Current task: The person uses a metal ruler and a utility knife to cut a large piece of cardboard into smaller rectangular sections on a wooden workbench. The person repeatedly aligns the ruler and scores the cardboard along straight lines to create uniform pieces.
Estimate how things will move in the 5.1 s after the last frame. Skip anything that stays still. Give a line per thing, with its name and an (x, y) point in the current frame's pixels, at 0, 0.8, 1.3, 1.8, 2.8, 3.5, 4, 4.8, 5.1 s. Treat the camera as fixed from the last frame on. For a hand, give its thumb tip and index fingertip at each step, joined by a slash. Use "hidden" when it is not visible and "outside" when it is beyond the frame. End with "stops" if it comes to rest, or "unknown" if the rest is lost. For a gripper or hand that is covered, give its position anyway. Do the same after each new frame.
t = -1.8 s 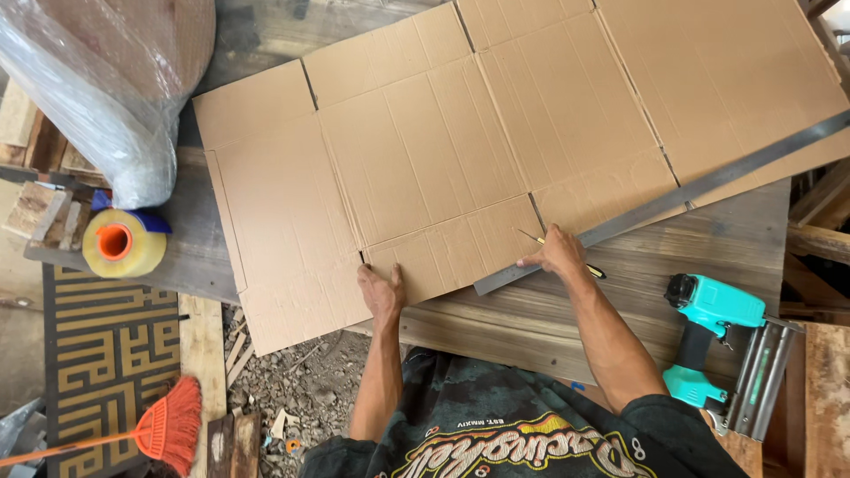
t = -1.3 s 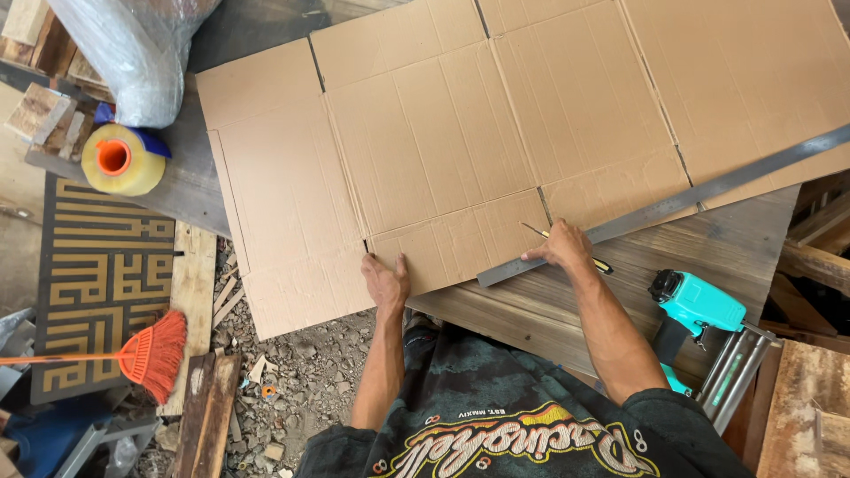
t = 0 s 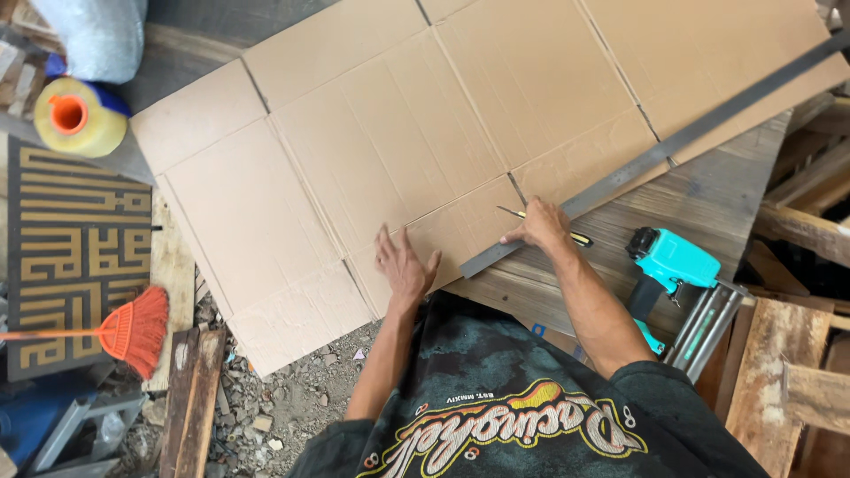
flattened cardboard box: (458, 153) (455, 152) (452, 153) (437, 154) (410, 112) (363, 112) (343, 132) (358, 98) (362, 88)
long metal ruler: (660, 153) (670, 135) (671, 139) (658, 134) (652, 117) (647, 108) (640, 108) (666, 104) (672, 109)
yellow and black utility knife: (551, 228) (545, 228) (549, 243) (539, 242) (549, 198) (545, 185) (537, 187) (529, 169) (534, 173)
left hand: (438, 254)/(403, 228) (432, 244)/(386, 222) (499, 242)/(515, 193) (496, 243)/(498, 191) (488, 203)/(490, 149) (457, 185)/(424, 136) (425, 229)/(405, 159) (425, 188)/(416, 129) (452, 175)/(429, 103)
right hand: (503, 239)/(529, 212) (498, 238)/(524, 210) (500, 249)/(527, 216) (491, 253)/(510, 215) (493, 198)/(517, 190) (482, 185)/(510, 181) (477, 188)/(504, 183) (471, 158)/(498, 166) (480, 163)/(506, 171)

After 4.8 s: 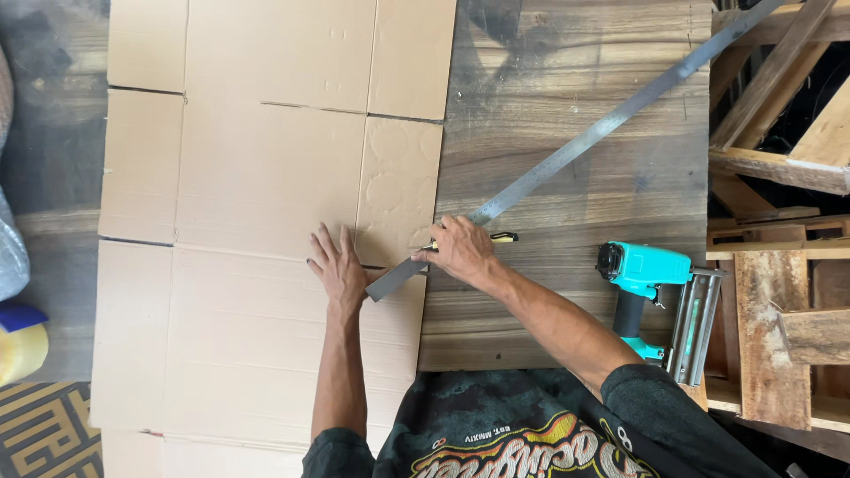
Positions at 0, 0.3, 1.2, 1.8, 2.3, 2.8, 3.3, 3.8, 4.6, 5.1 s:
flattened cardboard box: (272, 226) (270, 223) (266, 246) (268, 246) (262, 254) (245, 221) (240, 238) (240, 239) (238, 217) (242, 216)
long metal ruler: (584, 141) (591, 139) (600, 139) (601, 137) (595, 146) (580, 158) (566, 169) (568, 170) (562, 151) (559, 155)
yellow and black utility knife: (471, 242) (478, 239) (492, 241) (491, 235) (495, 242) (497, 245) (496, 244) (498, 246) (488, 232) (487, 232)
left hand: (377, 282)/(345, 229) (398, 270)/(346, 204) (397, 283)/(341, 235) (401, 247)/(353, 205) (391, 288)/(338, 252) (390, 285)/(337, 244) (387, 278)/(336, 233) (371, 248)/(327, 225) (372, 254)/(327, 238) (374, 244)/(326, 231)
right hand: (410, 256)/(441, 244) (421, 250)/(450, 242) (437, 249)/(463, 242) (434, 244)/(461, 234) (441, 248)/(466, 241) (445, 257)/(468, 244) (444, 255)/(468, 243) (446, 259)/(469, 245) (438, 244)/(462, 233) (438, 243)/(461, 233)

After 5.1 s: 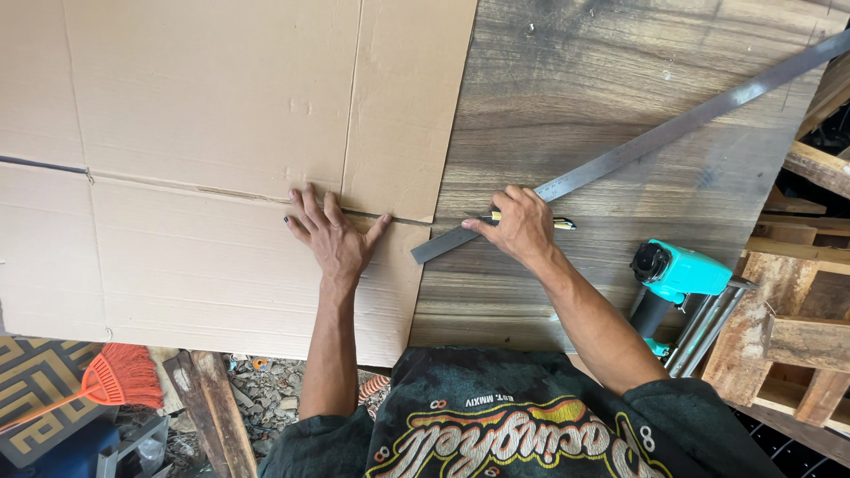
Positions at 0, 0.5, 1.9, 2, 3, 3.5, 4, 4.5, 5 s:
flattened cardboard box: (219, 166) (221, 170) (229, 188) (231, 184) (223, 140) (168, 135) stops
long metal ruler: (644, 143) (645, 143) (649, 194) (653, 192) (654, 192) (629, 194) (612, 198) (589, 245) (611, 249)
yellow and black utility knife: (529, 219) (533, 215) (510, 197) (510, 195) (505, 183) (501, 194) (436, 188) (397, 203) (477, 217)
left hand: (392, 217)/(332, 194) (391, 215)/(335, 191) (413, 206)/(377, 184) (412, 204)/(376, 182) (404, 198)/(369, 174) (401, 198)/(372, 174) (370, 215)/(336, 173) (331, 224)/(298, 180) (402, 222)/(372, 180)
right hand: (468, 223)/(495, 212) (472, 230)/(491, 209) (449, 193)/(469, 192) (448, 190)/(469, 190) (431, 183)/(462, 181) (424, 186)/(455, 191) (359, 189)/(379, 189) (332, 191)/(344, 198) (396, 202)/(432, 210)

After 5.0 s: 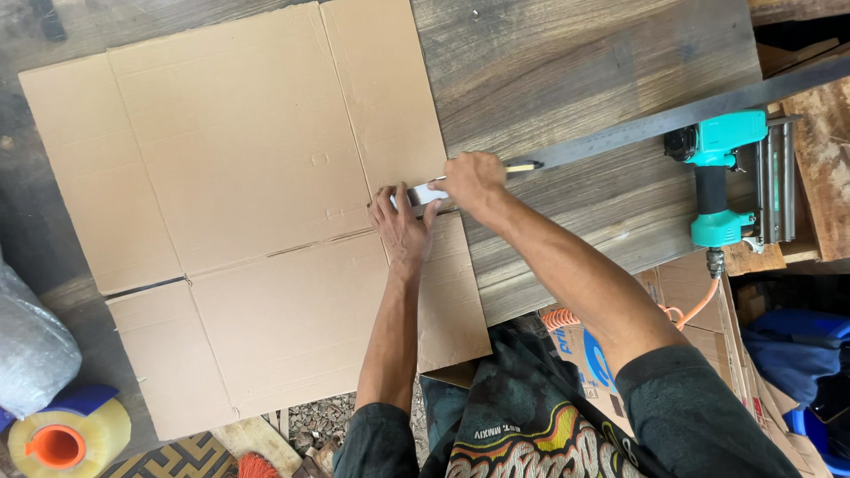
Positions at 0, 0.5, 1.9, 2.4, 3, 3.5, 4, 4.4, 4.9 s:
long metal ruler: (624, 133) (623, 132) (579, 105) (566, 88) (553, 95) (550, 110) (544, 106) stops
yellow and black utility knife: (499, 170) (519, 156) (477, 114) (480, 126) (481, 148) stops
left hand: (441, 203)/(403, 184) (446, 199)/(420, 179) (430, 186)/(380, 160) (423, 188)/(389, 166) (427, 201)/(390, 174) stops
right hand: (429, 188)/(461, 185) (454, 170)/(481, 165) (426, 154)/(445, 141) (428, 150)/(452, 136) (431, 163)/(439, 144) stops

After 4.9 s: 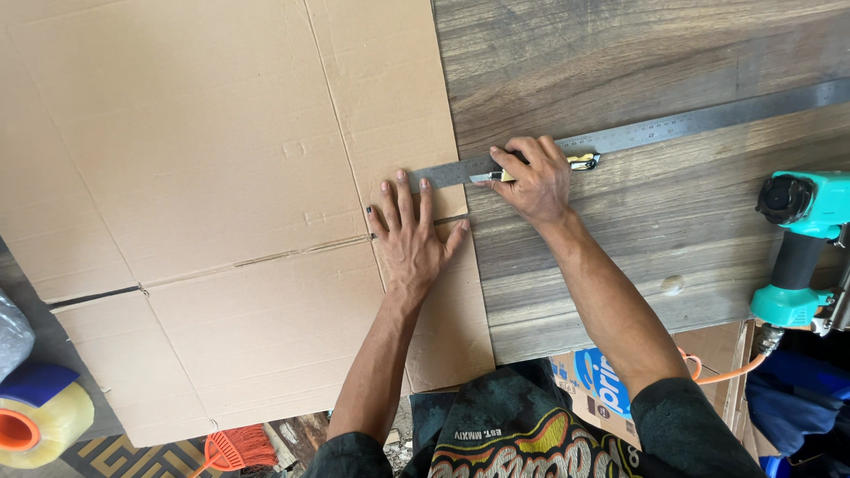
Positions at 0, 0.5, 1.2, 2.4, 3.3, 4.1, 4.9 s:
long metal ruler: (648, 131) (642, 136) (643, 141) (641, 138) (639, 138) (631, 138) (638, 138)
left hand: (468, 223)/(426, 180) (468, 230)/(428, 186) (469, 227)/(427, 183) (483, 231)/(440, 184) (494, 237)/(449, 185) stops

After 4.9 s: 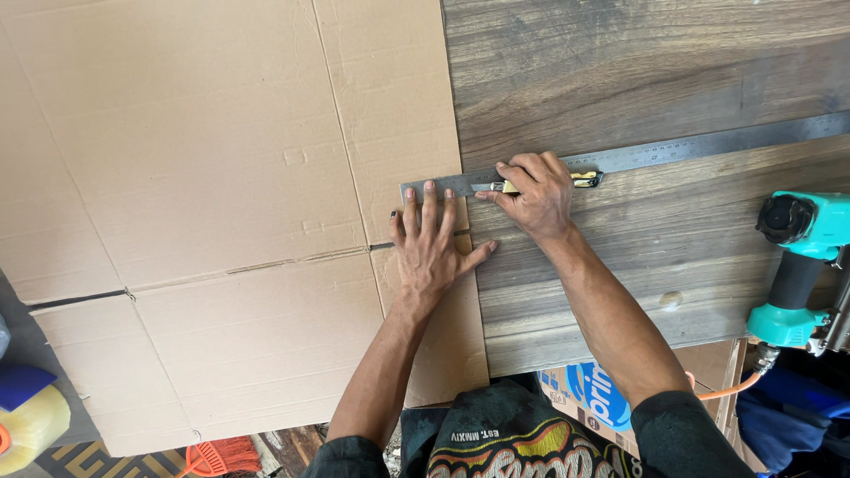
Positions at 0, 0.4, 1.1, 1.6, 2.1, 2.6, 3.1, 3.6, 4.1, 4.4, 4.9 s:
yellow and black utility knife: (545, 183) (543, 180) (490, 178) (484, 173) (486, 170) (492, 168) (506, 167) (516, 166) (545, 161) (555, 162) (515, 177)
right hand: (477, 189)/(497, 168) (477, 189)/(498, 167) (442, 190)/(443, 182) (437, 185)/(445, 182) (439, 183)/(442, 181) (444, 181)/(447, 179) (456, 178)/(458, 176) (466, 178)/(468, 176) (495, 174)/(498, 171) (503, 175)/(506, 172) (463, 190)/(463, 183)

